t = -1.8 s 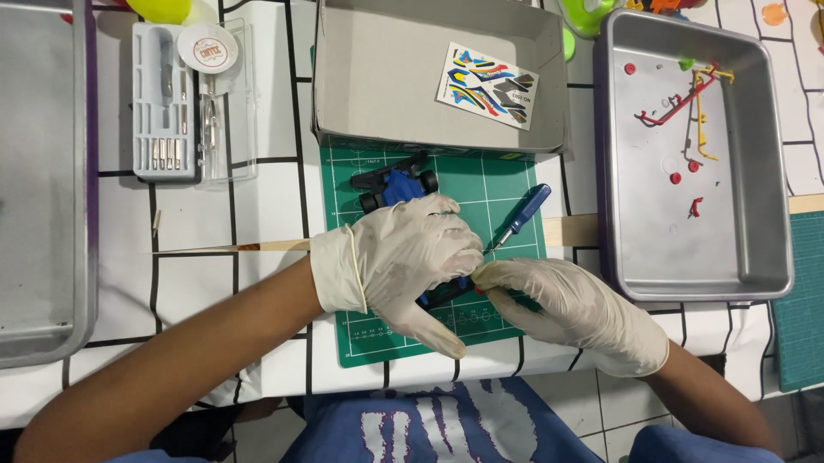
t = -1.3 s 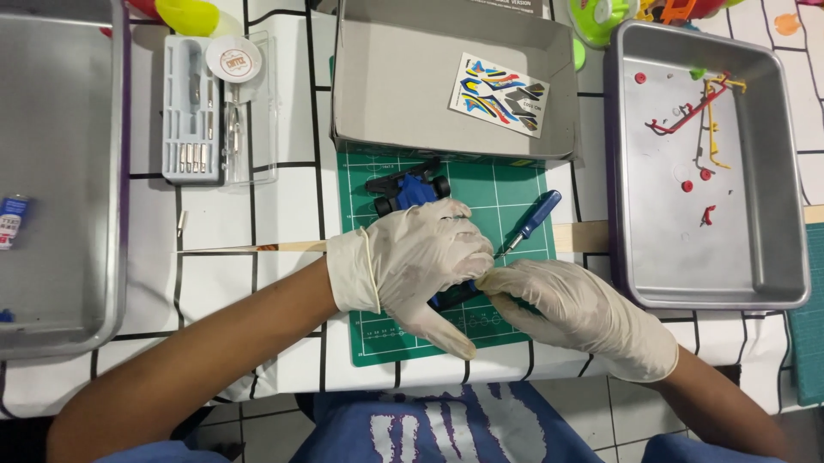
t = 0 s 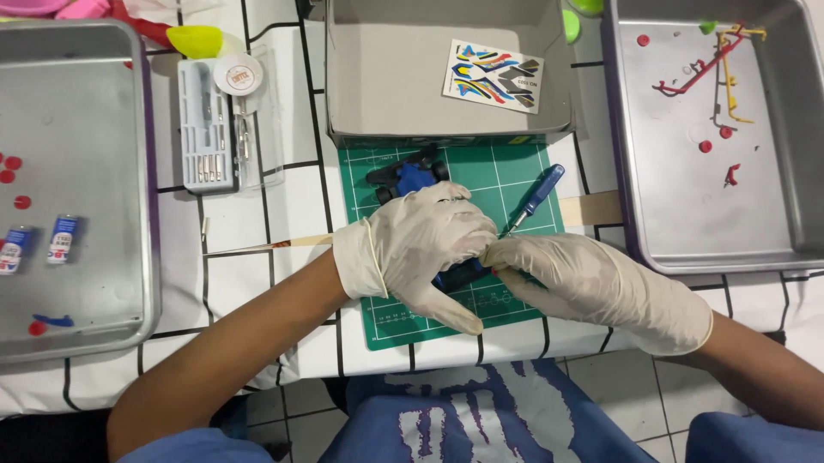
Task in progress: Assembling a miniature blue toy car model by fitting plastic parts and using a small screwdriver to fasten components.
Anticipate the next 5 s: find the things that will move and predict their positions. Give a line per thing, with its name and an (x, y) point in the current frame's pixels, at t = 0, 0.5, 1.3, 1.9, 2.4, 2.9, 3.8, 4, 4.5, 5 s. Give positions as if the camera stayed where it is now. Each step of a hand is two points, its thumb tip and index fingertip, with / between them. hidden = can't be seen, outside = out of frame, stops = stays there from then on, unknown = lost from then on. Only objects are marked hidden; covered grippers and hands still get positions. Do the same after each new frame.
small blue screwdriver: (534, 199) (534, 199) (534, 199) (534, 199) (534, 199) (586, 220) (524, 240) (527, 240) (522, 243) (530, 268)
left hand: (479, 339)/(478, 250) (479, 340)/(464, 254) (474, 337)/(455, 254) (472, 335)/(452, 257) (473, 335)/(451, 255) (470, 336)/(466, 254) (484, 326)/(495, 245) (481, 326)/(493, 244) (480, 326)/(494, 243) (480, 324)/(466, 252)
right hand: (502, 272)/(492, 255) (507, 272)/(491, 257) (508, 270)/(487, 257) (503, 266)/(488, 252) (552, 210)/(526, 183) (579, 223)/(568, 195) (518, 254)/(505, 244) (520, 251)/(508, 245) (514, 252)/(505, 249) (521, 275)/(507, 262)

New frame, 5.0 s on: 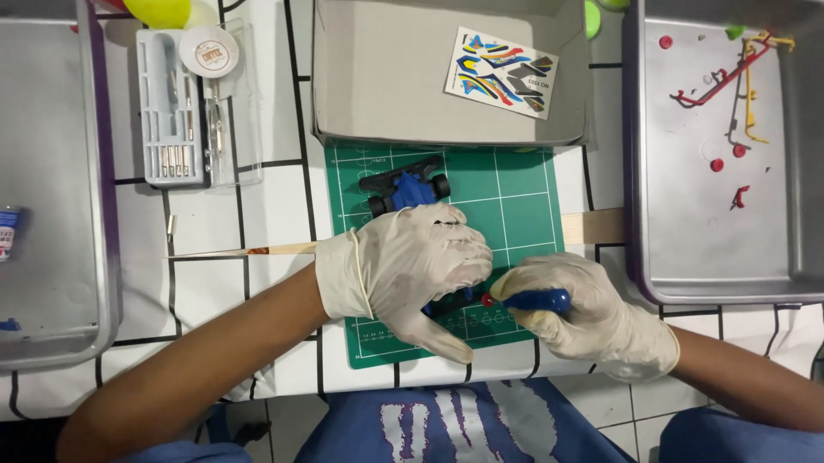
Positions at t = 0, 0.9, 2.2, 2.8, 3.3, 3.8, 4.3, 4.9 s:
blue toy car: (426, 231) (415, 233) (416, 232) (422, 235) (451, 250) (470, 253) (455, 247) (428, 235)
small blue screwdriver: (532, 300) (547, 299) (561, 302) (596, 306) (674, 203) (676, 212) stops
red plastic roller: (739, 150) (739, 150) (739, 150) (739, 150) (739, 150) (739, 150) (743, 149) (700, 288)
left hand: (476, 366)/(464, 278) (461, 369)/(439, 285) (464, 369)/(447, 283) (467, 378)/(468, 278) (468, 395)/(522, 269) (470, 409)/(535, 263) (456, 355)/(505, 225) (470, 318)/(444, 217)
right hand: (523, 313)/(508, 293) (503, 299)/(521, 293) (520, 308)/(543, 303) (588, 311)/(585, 296) (672, 192)/(695, 226) (773, 175)/(776, 142) (746, 163)/(768, 124) (692, 300)/(712, 256)

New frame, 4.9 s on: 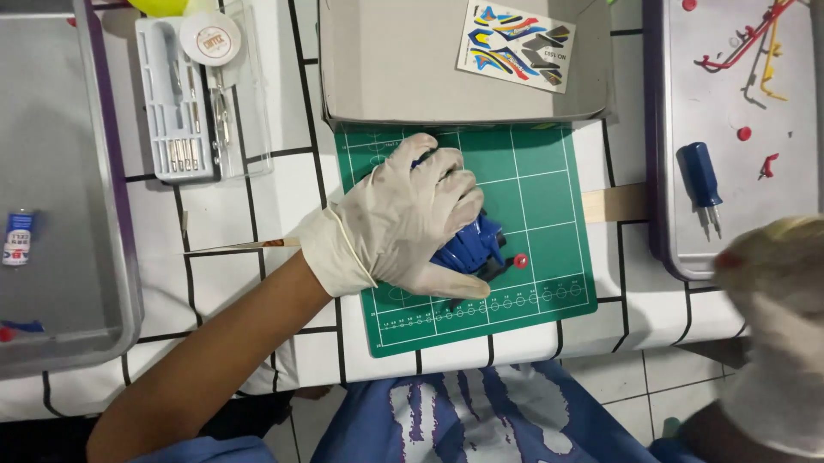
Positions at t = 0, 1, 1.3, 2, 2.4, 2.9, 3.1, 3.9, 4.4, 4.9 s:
red plastic roller: (729, 261) (482, 312) (475, 311) stops
left hand: (491, 301)/(460, 199) (499, 316)/(462, 188) (500, 314)/(459, 190) (498, 318)/(463, 188) (493, 317)/(468, 190) (495, 318)/(470, 194) (495, 313)/(462, 190) (506, 313)/(454, 196) stops
right hand: (720, 274)/(741, 228) (481, 316)/(513, 299) (476, 315)/(497, 303) (528, 327)/(563, 302) outside outside/(800, 114) (823, 124)/outside (505, 291)/(519, 290) (526, 281)/(537, 275) (518, 282)/(533, 278)

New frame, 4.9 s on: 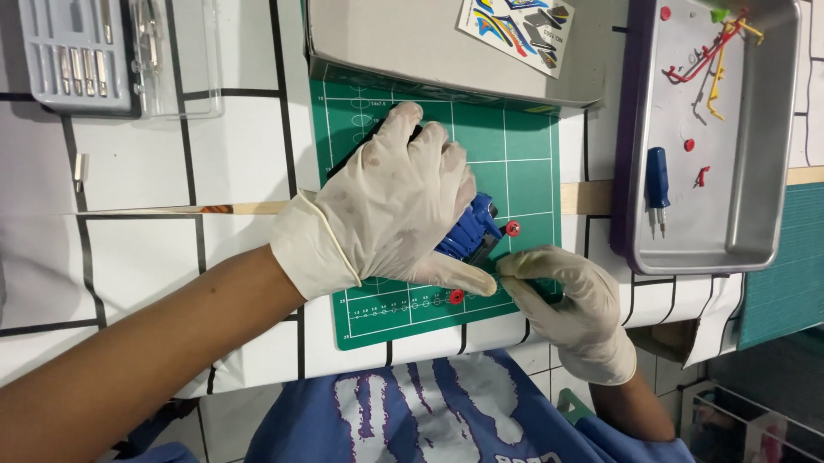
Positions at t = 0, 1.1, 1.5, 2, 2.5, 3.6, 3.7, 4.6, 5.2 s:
left hand: (492, 301)/(436, 176) (490, 267)/(439, 174) (496, 286)/(436, 173) (492, 269)/(440, 173) (486, 252)/(443, 174) (490, 257)/(448, 171) (486, 254)/(446, 174) (499, 277)/(442, 178) (498, 262)/(439, 175)
right hand: (505, 272)/(535, 269) (488, 304)/(521, 279) (472, 302)/(480, 303) (469, 297)/(483, 293) (469, 292)/(483, 297) (469, 300)/(476, 293) (467, 299)/(480, 290) (480, 288)/(480, 303) (503, 299)/(522, 305)

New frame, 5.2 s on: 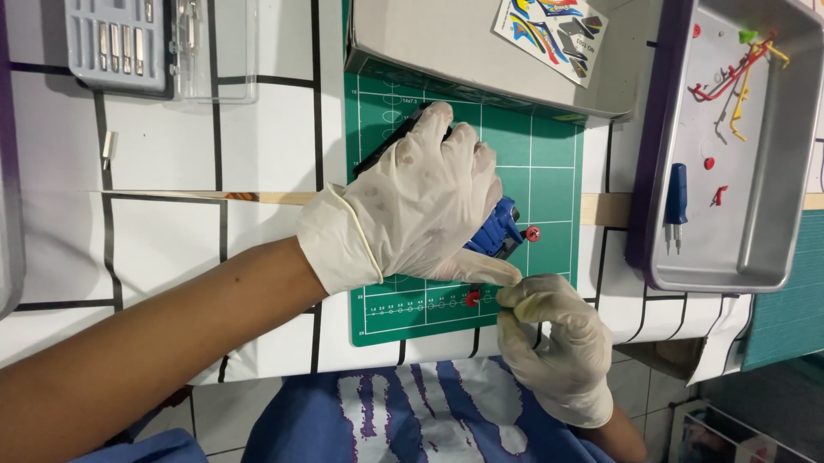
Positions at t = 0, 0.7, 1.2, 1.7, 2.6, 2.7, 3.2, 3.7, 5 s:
blue toy car: (460, 207) (456, 204) (453, 202) (443, 205) (442, 204) stops
small blue screwdriver: (676, 202) (676, 202) (676, 202) (790, 208) (555, 284) (553, 294) (539, 329) (532, 349) (518, 344)
left hand: (512, 268)/(457, 176) (510, 291)/(446, 181) (508, 286)/(471, 163) (472, 325)/(526, 218) (477, 317)/(526, 213) (475, 319)/(525, 212) (488, 280)/(523, 215) stops
right hand: (514, 305)/(537, 313) (479, 301)/(498, 307) (734, 214)/(760, 208) (798, 205)/(793, 191) (576, 293)/(551, 282) (566, 299)/(556, 293) (549, 330)/(542, 301) (525, 360)/(508, 327) (491, 363)/(491, 325)

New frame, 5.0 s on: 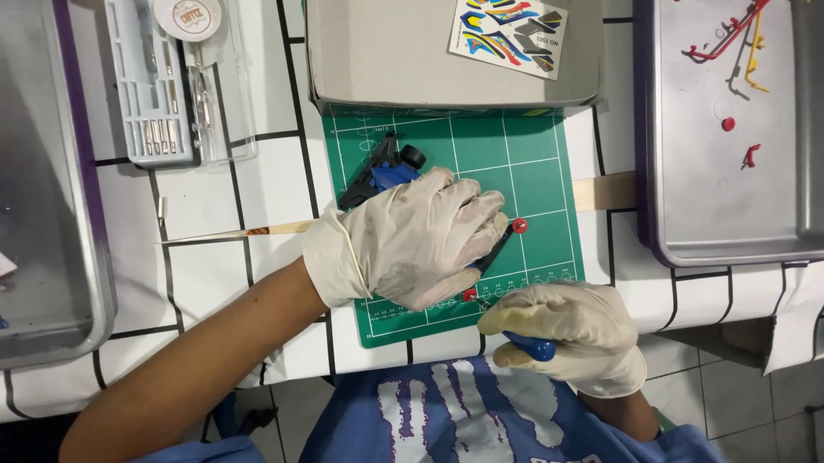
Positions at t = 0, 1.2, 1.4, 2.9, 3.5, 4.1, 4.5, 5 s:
blue toy car: (424, 216) (442, 218) (441, 219) (516, 288) (521, 258) (515, 264) (512, 265) (519, 269)
small blue screwdriver: (524, 338) (741, 184) (720, 188) (726, 181) stops
red plastic roller: (727, 123) (727, 123) (727, 123) (595, 230) (577, 223) (562, 217) (552, 218) (561, 218)
left hand: (480, 278)/(501, 216) (441, 305)/(464, 162) (426, 297)/(453, 146) (507, 352)/(539, 222) (511, 315)/(532, 202) (503, 322)/(531, 206) (499, 329)/(531, 204) (502, 332)/(536, 206)
right hand: (495, 358)/(491, 322) (715, 211)/(736, 171) (723, 195)/(728, 158) (602, 236)/(591, 210) (557, 221)/(566, 204) (554, 224)/(567, 201) (543, 225)/(550, 204) (551, 230)/(559, 203)

